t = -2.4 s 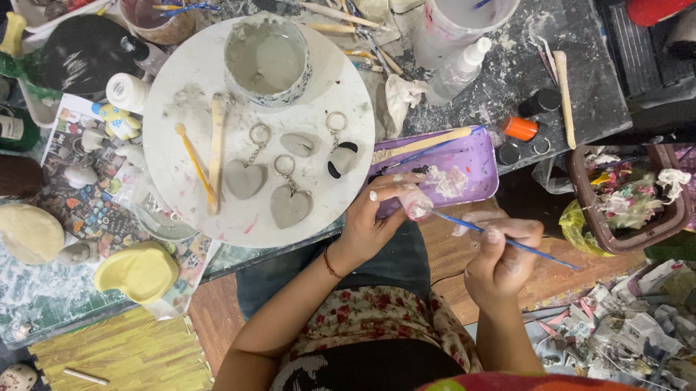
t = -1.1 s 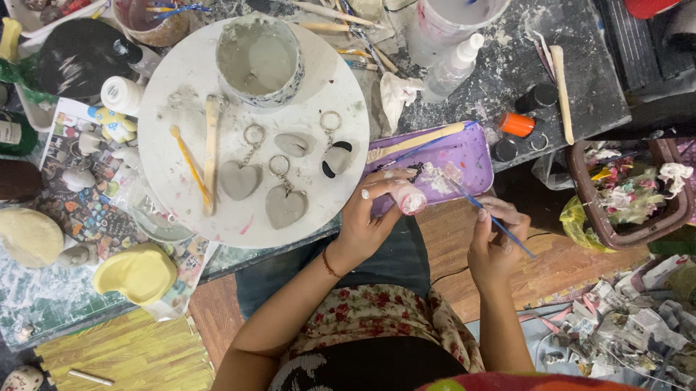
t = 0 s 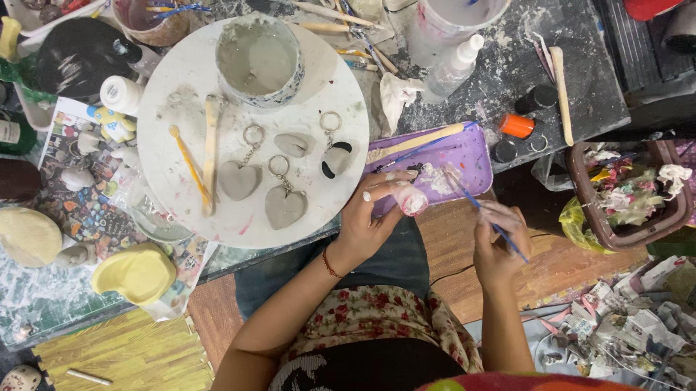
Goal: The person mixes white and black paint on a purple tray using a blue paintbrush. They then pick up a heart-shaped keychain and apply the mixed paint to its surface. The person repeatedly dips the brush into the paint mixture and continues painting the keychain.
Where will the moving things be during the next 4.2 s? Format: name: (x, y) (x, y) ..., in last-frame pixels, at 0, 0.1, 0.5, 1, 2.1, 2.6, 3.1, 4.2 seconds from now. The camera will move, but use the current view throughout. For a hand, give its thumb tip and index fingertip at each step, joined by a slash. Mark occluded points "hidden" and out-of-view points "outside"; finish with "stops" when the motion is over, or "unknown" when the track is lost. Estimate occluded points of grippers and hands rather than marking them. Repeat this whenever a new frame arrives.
blue paintbrush: (488, 216) (497, 212) (490, 199) (492, 196) (488, 184) (489, 181) (492, 179) (532, 167)
right hand: (481, 211)/(485, 212) (492, 206)/(499, 209) (486, 197)/(493, 198) (486, 198)/(492, 193) (501, 192)/(501, 182) (500, 190)/(504, 181) (504, 184)/(511, 179) (531, 174)/(535, 170)

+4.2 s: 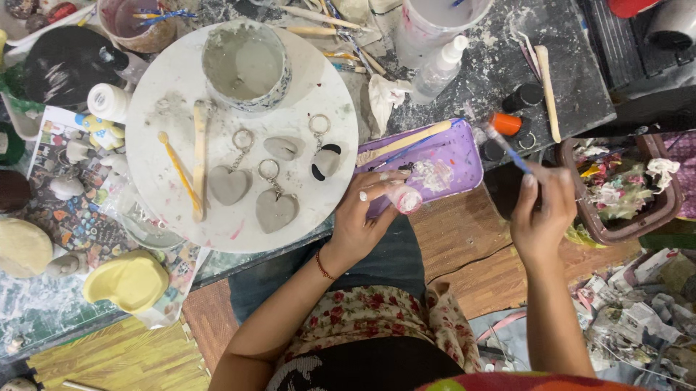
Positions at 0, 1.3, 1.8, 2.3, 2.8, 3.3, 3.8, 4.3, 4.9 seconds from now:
blue paintbrush: (522, 165) (479, 189) (483, 193) (492, 202) (564, 234) (541, 233) (530, 214) (531, 202) (566, 203)
small white paint jar: (405, 198) (427, 205) (432, 210) (438, 222) (520, 240) (535, 257) (519, 249) (503, 236) (512, 230)
black jar cap: (493, 151) (451, 199) (457, 199) (463, 214) (532, 240) (536, 248) (527, 245) (521, 237) (531, 228)
left hand: (402, 204)/(397, 185) (420, 220)/(426, 189) (422, 224)/(431, 191) (428, 235)/(442, 202) (493, 249)/(517, 220) (508, 264)/(535, 240) (495, 254)/(516, 229) (493, 246)/(502, 226) (502, 244)/(511, 217)
right hand: (521, 172)/(525, 169) (456, 217)/(466, 182) (450, 215)/(464, 179) (461, 227)/(470, 194) (526, 257)/(544, 224) (521, 254)/(543, 245) (517, 233)/(525, 234) (515, 226)/(522, 222) (513, 227)/(525, 220)

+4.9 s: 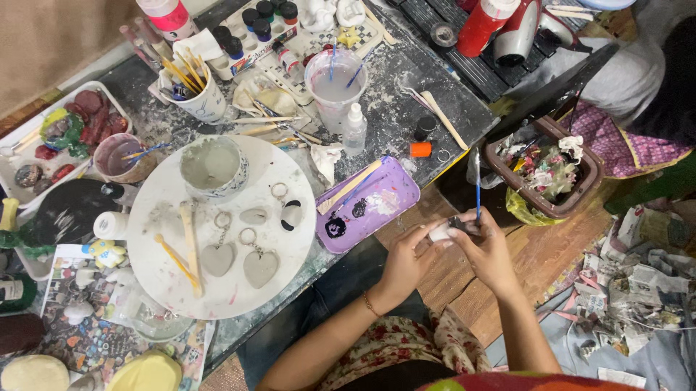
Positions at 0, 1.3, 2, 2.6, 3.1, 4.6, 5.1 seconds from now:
blue paintbrush: (478, 198) (420, 118) (385, 71) (399, 76) (434, 194) (425, 218) (427, 218)
small white paint jar: (442, 231) (384, 140) stops
black jar cap: (457, 225) (385, 133) stops
left hand: (443, 247)/(440, 223) (381, 221)/(374, 186) (318, 183)/(325, 151) (335, 163)/(322, 133) (378, 234)/(352, 191) (376, 233)/(339, 192) (373, 232)/(338, 189)
right hand: (451, 231)/(457, 223) (398, 141)/(411, 122) (409, 64)/(396, 73) (432, 57)/(418, 65) (459, 183)/(451, 188) (440, 221)/(436, 218) (442, 221)/(434, 221)

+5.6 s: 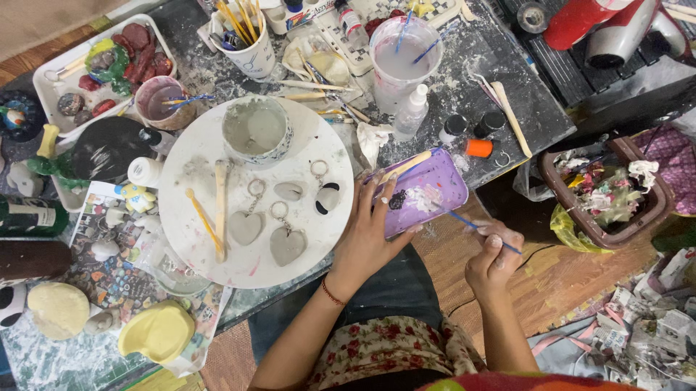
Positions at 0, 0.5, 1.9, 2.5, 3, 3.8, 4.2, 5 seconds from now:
right hand: (497, 235)/(487, 231) (496, 236)/(489, 231) (487, 239)/(482, 235) (494, 237)/(478, 233) (490, 238)/(482, 231) (480, 238)/(476, 233) (495, 239)/(487, 233) (490, 241)/(479, 233)

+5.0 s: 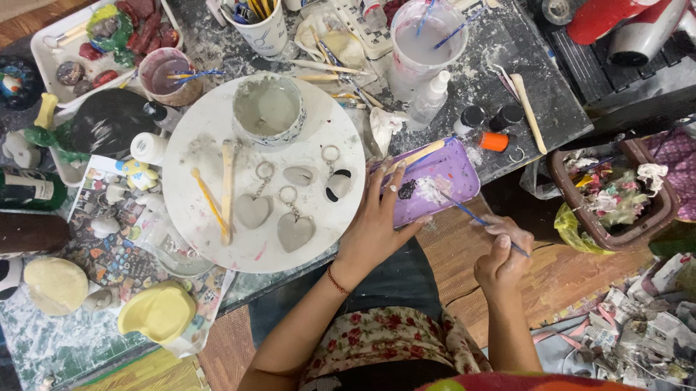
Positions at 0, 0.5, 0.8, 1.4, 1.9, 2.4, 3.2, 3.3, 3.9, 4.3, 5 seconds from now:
blue paintbrush: (484, 224) (481, 224) (565, 177) (471, 44) (537, 140) (486, 198) (482, 191) (484, 191) (486, 196) (477, 202) (478, 203)
left hand: (427, 222)/(398, 166) (423, 222)/(393, 165) (423, 221)/(393, 165) (427, 162)/(413, 112) (420, 179)/(406, 128) (425, 229)/(407, 186) (420, 222)/(401, 179) (419, 223)/(401, 179) (436, 214)/(444, 187) (386, 216)/(409, 182) (390, 206)/(390, 175)
right hand: (506, 236)/(495, 229) (502, 236)/(488, 230) (594, 193)/(574, 187) (499, 27)/(495, 37) (592, 145)/(574, 153) (516, 202)/(509, 201) (511, 191)/(502, 191) (513, 192)/(504, 192) (507, 196)/(507, 195) (494, 197)/(493, 197) (499, 202)/(497, 201)

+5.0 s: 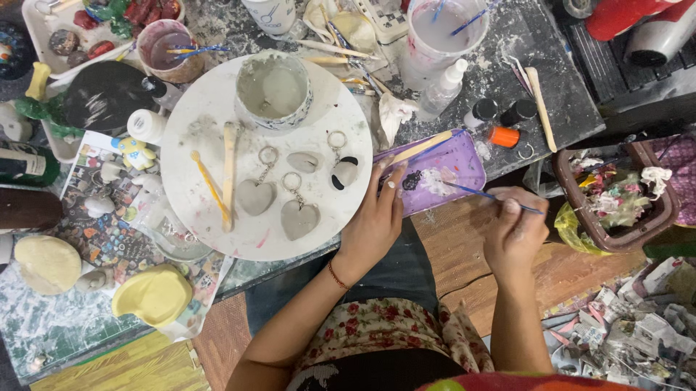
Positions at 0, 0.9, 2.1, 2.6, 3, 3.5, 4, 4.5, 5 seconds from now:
blue paintbrush: (489, 197) (482, 211) (482, 212) (483, 209) (486, 211) (486, 214) (482, 212) (480, 208) (490, 210)
left hand: (399, 195)/(401, 163) (409, 201)/(394, 157) (425, 214)/(394, 157) stops
right hand: (512, 197)/(509, 195) (500, 220)/(496, 214) (499, 221)/(498, 214) (498, 220)/(498, 213) (502, 223)/(498, 214) (501, 219)/(494, 213) (500, 219)/(499, 213) stops

